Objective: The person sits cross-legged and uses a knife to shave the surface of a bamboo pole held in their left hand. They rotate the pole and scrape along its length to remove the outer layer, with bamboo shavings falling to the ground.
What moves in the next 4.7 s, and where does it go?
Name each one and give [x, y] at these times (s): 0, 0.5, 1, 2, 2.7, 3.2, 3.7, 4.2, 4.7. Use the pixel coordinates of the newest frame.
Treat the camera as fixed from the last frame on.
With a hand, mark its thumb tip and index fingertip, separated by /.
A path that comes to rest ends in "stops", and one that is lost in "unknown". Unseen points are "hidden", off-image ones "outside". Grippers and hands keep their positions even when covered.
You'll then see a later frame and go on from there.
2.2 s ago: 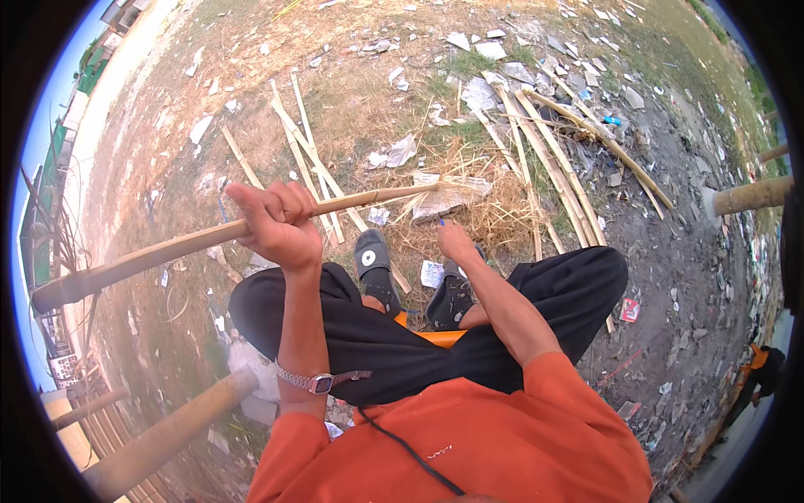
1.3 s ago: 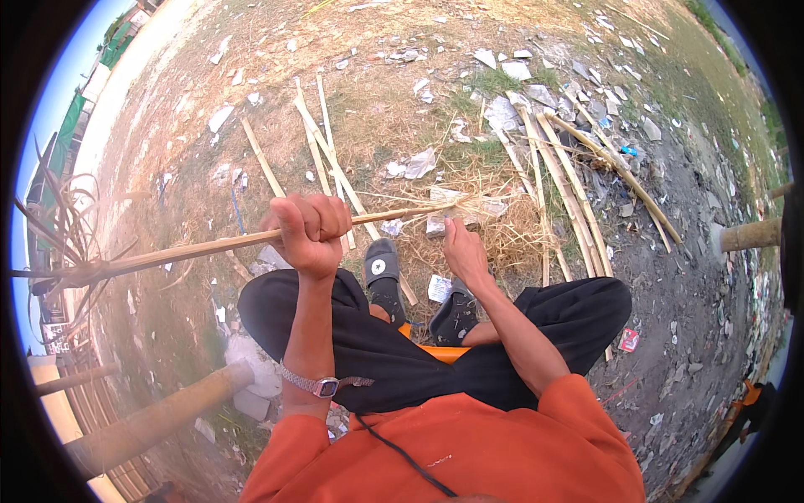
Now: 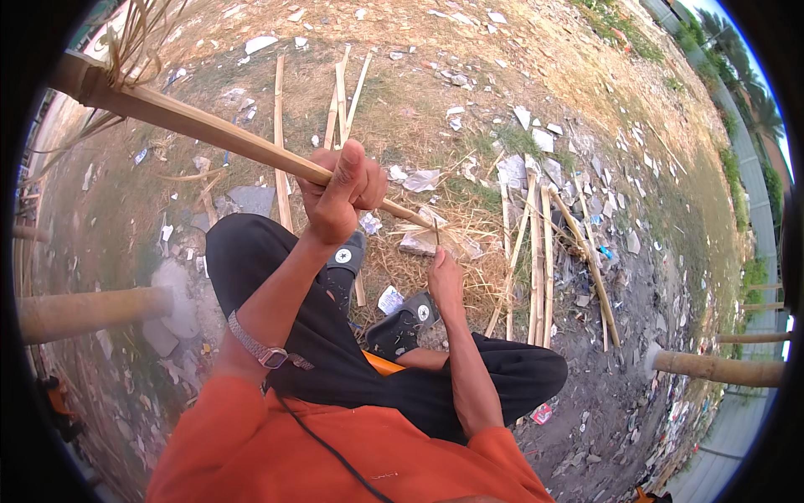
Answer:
long split bamboo pole: [312, 171] [313, 176] [318, 170] [336, 169] [327, 171] [327, 173] [324, 174] [334, 179] [352, 194]
blue-handled knife: [438, 245] [437, 266] [421, 232] [434, 237] [445, 240] [427, 229] [432, 242] [433, 237] [447, 249]
left hand: [336, 145]/[343, 196] [342, 148]/[339, 193] [340, 156]/[333, 198] [325, 130]/[341, 180] [334, 131]/[337, 180] [321, 126]/[329, 180] [319, 126]/[326, 181] [329, 135]/[335, 187] [342, 153]/[345, 202]
right hand: [436, 246]/[434, 254] [438, 261]/[440, 271] [426, 241]/[427, 249] [436, 246]/[434, 253] [445, 243]/[450, 250] [426, 243]/[430, 240] [426, 253]/[431, 255] [433, 251]/[436, 251] [441, 257]/[446, 257]

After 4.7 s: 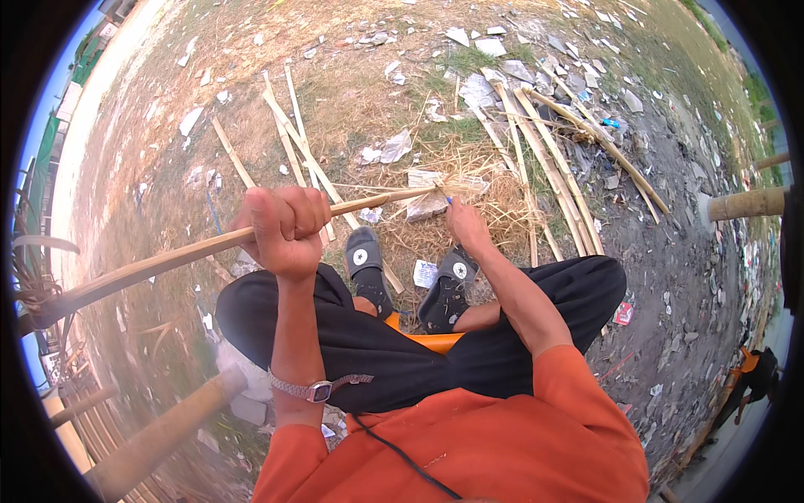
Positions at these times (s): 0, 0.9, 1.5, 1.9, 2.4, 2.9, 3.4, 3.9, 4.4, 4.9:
long split bamboo pole: [276, 226] [266, 228] [268, 229] [265, 225] [264, 229] [264, 226] [261, 229] [259, 223] stops
blue-handled knife: [448, 199] [454, 203] [430, 197] [434, 202] [426, 197] [433, 197] [441, 195] [446, 205] [422, 196] [404, 206]
left hand: [241, 201]/[279, 235] [236, 198]/[271, 233] [232, 200]/[268, 234] [226, 195]/[263, 231] [231, 196]/[268, 232] [231, 199]/[266, 234] [234, 201]/[266, 234] [227, 191]/[261, 229] stops
right hand: [446, 210]/[452, 208] [453, 208]/[459, 208] [436, 210]/[442, 209] [435, 212]/[443, 210] [434, 215]/[441, 206] [446, 212]/[450, 210] [444, 209]/[451, 209] [446, 215]/[453, 216] [423, 216]/[429, 214] [408, 227]/[418, 224]

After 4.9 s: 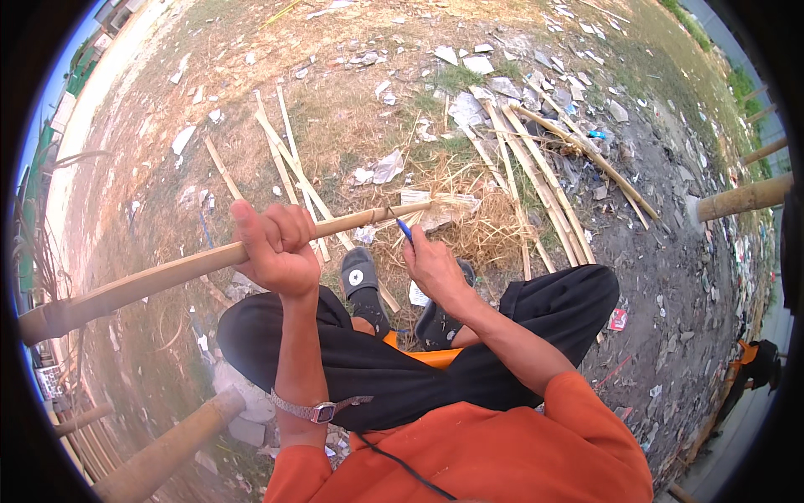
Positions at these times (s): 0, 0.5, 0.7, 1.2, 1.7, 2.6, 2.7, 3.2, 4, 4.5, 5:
long split bamboo pole: [261, 245] [268, 251] [271, 254] [267, 247] [269, 247] [272, 248] [279, 248] [279, 251] [276, 235] stops
blue-handled knife: [402, 225] [409, 232] [419, 230] [451, 253] [409, 232] [403, 236] [431, 239] [411, 236] [418, 222] [436, 224] [422, 225]
right hand: [407, 246]/[416, 243] [416, 251]/[426, 248] [421, 247]/[431, 245] [444, 253]/[453, 251] [416, 253]/[420, 249] [411, 255]/[422, 255] [430, 256]/[440, 257] [411, 250]/[421, 252] [418, 234]/[428, 237] [435, 236]/[442, 243] [429, 235]/[437, 238]

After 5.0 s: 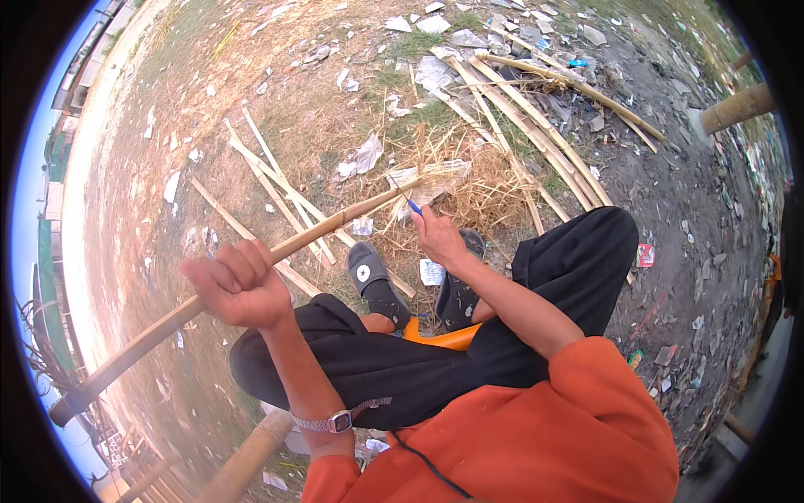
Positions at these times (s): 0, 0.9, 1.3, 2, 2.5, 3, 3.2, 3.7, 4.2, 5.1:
long split bamboo pole: [241, 275] [243, 283] [223, 284] [224, 278] [228, 278] [225, 281] [231, 278] stops
blue-handled knife: [412, 205] [423, 190] [430, 176] [392, 224] [370, 221] [414, 212] [389, 217] [410, 211] [410, 210] [421, 200]
left hand: [181, 267]/[225, 291] [196, 273]/[237, 299] [181, 276]/[223, 282] [170, 304]/[216, 280] [162, 301]/[217, 286] [165, 305]/[219, 285] [166, 301]/[218, 283] [167, 304]/[218, 284] stops
right hand: [421, 213]/[431, 214] [431, 196]/[443, 199] [431, 187]/[442, 189] [394, 236]/[405, 240] [380, 237]/[395, 237] [408, 223]/[420, 226] [397, 226]/[409, 230] [409, 223]/[422, 226] [414, 223]/[424, 224] [425, 216]/[437, 222]

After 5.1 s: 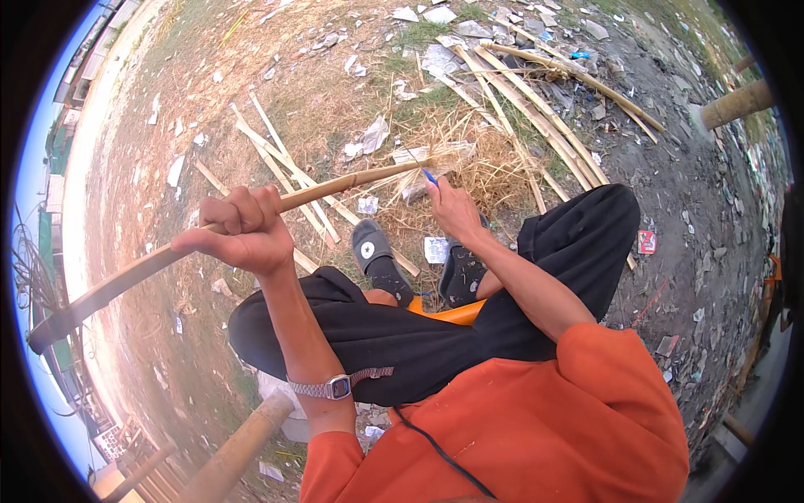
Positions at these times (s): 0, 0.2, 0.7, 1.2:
blue-handled knife: [428, 175] [446, 189] [431, 174] [449, 191]
right hand: [433, 189]/[444, 197] [436, 192]/[446, 199] [431, 183]/[438, 189] [448, 196]/[459, 203]

